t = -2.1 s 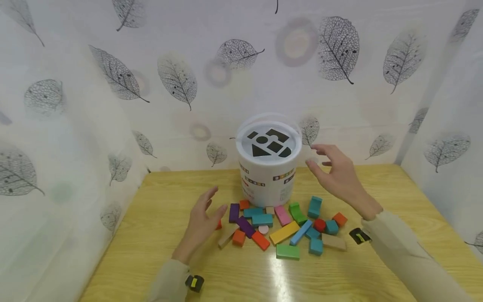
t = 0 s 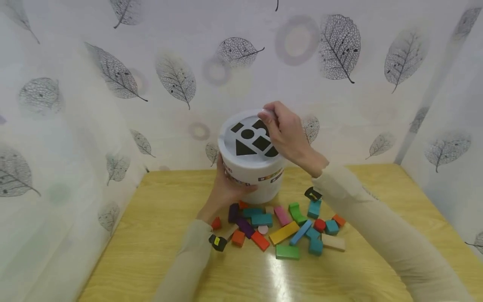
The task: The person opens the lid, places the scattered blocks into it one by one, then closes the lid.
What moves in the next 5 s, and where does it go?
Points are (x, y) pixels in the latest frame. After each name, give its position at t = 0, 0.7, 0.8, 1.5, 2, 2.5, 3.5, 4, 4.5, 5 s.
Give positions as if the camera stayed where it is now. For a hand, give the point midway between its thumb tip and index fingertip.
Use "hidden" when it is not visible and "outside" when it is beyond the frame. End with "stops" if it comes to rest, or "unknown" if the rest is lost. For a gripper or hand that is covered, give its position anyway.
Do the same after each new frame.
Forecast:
white toy bucket: (254, 165) (185, 187) (179, 192) (189, 209) (196, 212) stops
white shape-sorter lid: (253, 139) (184, 162) (178, 165) (178, 186) (190, 186) stops
left hand: (238, 167) (169, 191) (163, 195) (172, 214) (179, 214) (159, 196) (157, 186) (158, 181) (160, 182) (175, 212)
right hand: (260, 115) (191, 141) (184, 145) (174, 163) (197, 161) (210, 166) (231, 189) (232, 187) (236, 184) (227, 168)

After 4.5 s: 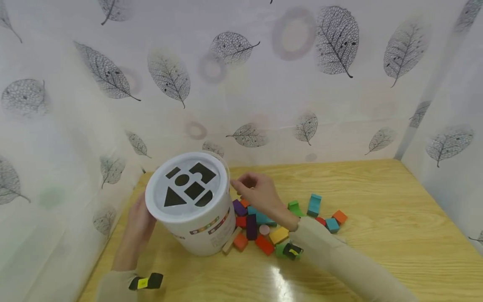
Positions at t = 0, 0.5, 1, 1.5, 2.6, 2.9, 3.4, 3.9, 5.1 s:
white shape-sorter lid: (186, 187) (187, 186) (186, 187) (186, 186) (275, 147) (317, 161) (356, 179) (361, 193) (361, 195)
long light blue block: (296, 242) (296, 242) (296, 242) (296, 242) (296, 242) (296, 242) (296, 242) (296, 242) (299, 222)
left hand: (154, 184) (171, 215) (181, 218) (180, 217) stops
right hand: (233, 185) (223, 168) (216, 169) (217, 163) (311, 144) (348, 162) (364, 195) (354, 215) (291, 242)

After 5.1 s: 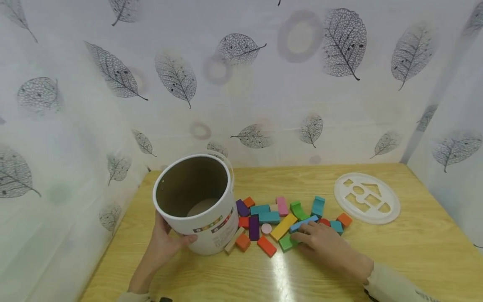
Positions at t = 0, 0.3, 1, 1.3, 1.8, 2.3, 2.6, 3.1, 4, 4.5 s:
teal cube block: hidden hidden (310, 234) (307, 210) (293, 190) (249, 176) (226, 174) (204, 179) hidden hidden
right hand: (294, 245) (298, 238) (305, 240) (305, 217) (291, 195) (247, 181) (224, 181) (202, 185) (199, 183) (259, 170)

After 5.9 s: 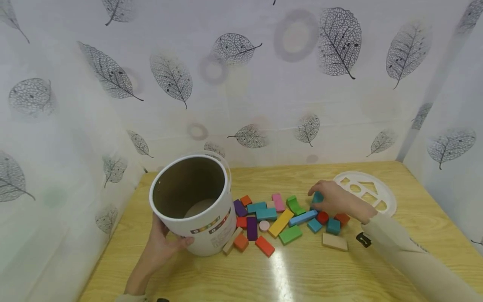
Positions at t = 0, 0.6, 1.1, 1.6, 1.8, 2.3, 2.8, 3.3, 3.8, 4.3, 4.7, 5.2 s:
teal arch block: (318, 199) (317, 200) (312, 192) (300, 181) (296, 181) (281, 181) (239, 178) (207, 174) (191, 173) (189, 177) hidden hidden
right hand: (310, 202) (312, 206) (308, 195) (297, 189) (292, 189) (277, 191) (237, 187) (206, 184) (190, 185) (187, 188) (190, 185) (250, 175)

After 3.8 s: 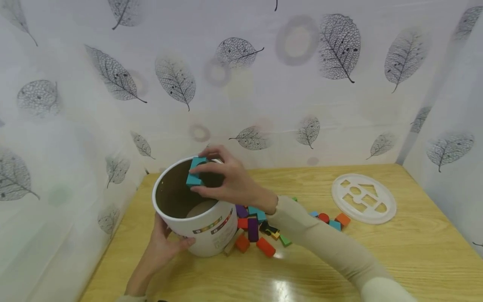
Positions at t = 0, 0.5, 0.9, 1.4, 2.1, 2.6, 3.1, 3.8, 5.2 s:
long light blue block: (302, 218) (302, 218) (302, 218) (302, 218) (302, 218) (304, 217) (306, 216) (297, 213) (253, 175)
right hand: (193, 184) (190, 187) (193, 184) (252, 176) (296, 212) (307, 220) (310, 218) (301, 216) (258, 181)

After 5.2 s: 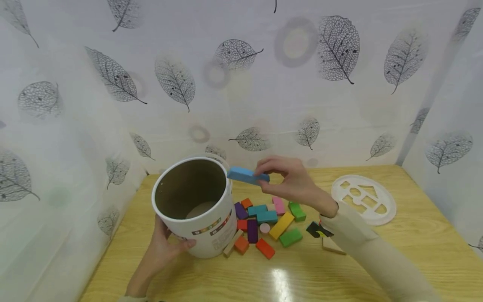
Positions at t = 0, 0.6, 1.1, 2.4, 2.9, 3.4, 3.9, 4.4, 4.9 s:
long light blue block: (248, 176) (208, 178) (194, 177) hidden hidden hidden hidden hidden hidden
teal cube block: (335, 228) (335, 228) (335, 228) (335, 228) (335, 231) (336, 228) (327, 218) (313, 202) (296, 184)
right hand: (257, 182) (217, 182) (202, 182) (291, 197) (331, 225) (331, 234) (326, 221) (317, 209) (300, 190)

